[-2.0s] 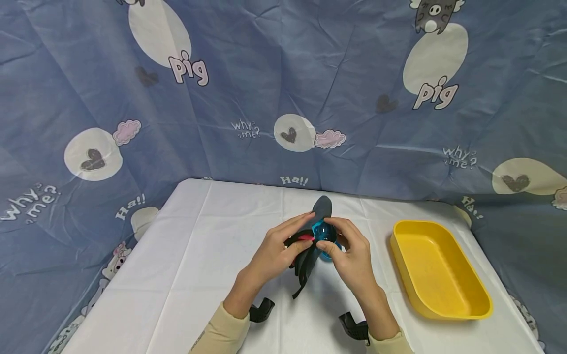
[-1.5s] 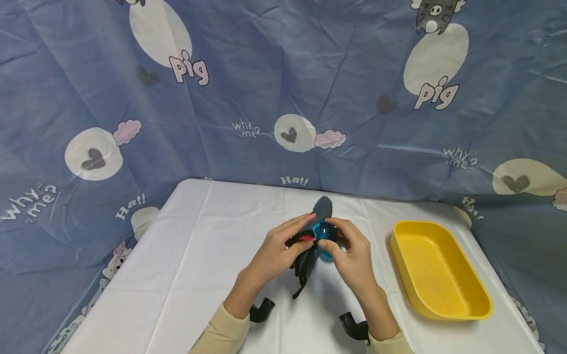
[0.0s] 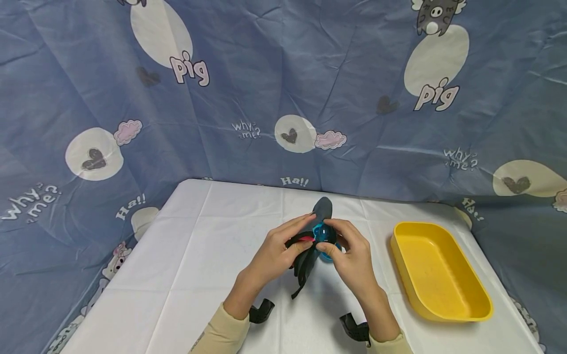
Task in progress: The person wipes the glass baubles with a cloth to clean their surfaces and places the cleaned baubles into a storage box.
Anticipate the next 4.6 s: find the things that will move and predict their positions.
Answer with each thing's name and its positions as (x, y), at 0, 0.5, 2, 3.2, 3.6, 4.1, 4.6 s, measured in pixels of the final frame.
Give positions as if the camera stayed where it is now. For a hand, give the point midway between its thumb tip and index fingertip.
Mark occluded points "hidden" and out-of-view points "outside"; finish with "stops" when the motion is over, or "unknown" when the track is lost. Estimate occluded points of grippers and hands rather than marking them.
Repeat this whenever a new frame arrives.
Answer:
blue glass bauble: (324, 234) (324, 235) (326, 237) (343, 229) (352, 226) (359, 225) (373, 222)
right hand: (314, 233) (313, 235) (312, 239) (332, 229) (342, 225) (349, 223) (363, 221)

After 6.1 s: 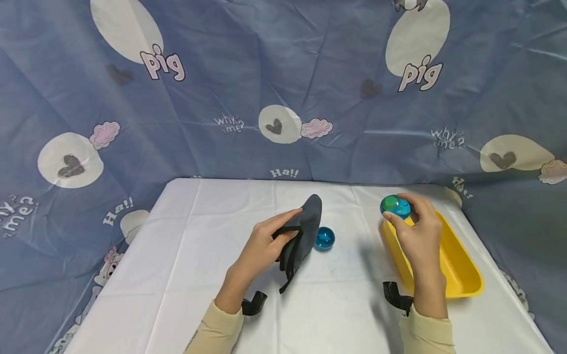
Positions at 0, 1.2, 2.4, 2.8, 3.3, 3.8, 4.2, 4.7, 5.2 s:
blue glass bauble: (395, 207) (412, 217) (408, 230) (406, 234) (405, 237) (405, 238) (405, 239) (405, 239) hidden
right hand: (384, 205) (401, 209) (399, 223) (397, 225) (396, 228) (397, 234) (397, 235) (397, 235) (397, 213)

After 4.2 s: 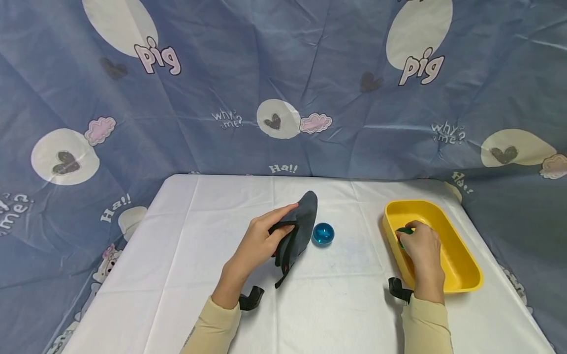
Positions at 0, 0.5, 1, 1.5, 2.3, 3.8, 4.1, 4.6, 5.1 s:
right hand: (396, 231) (396, 231) (396, 209) (382, 202) (350, 205) (314, 225) (312, 228) (312, 233) (313, 235)

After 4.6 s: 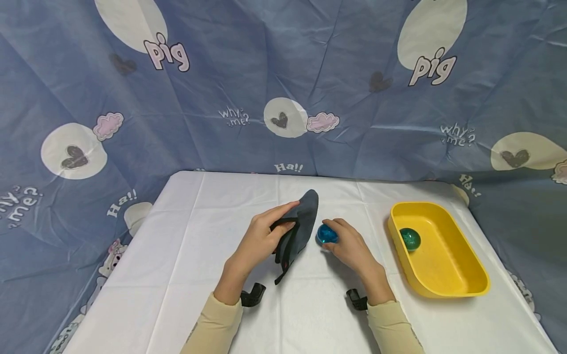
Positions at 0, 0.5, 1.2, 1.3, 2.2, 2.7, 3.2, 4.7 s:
blue glass bauble: (328, 235) (328, 236) (332, 237) (332, 235) (340, 225) (343, 217) (344, 213) (320, 227)
right hand: (317, 233) (318, 235) (324, 235) (324, 234) (330, 222) (333, 216) (333, 213) (309, 229)

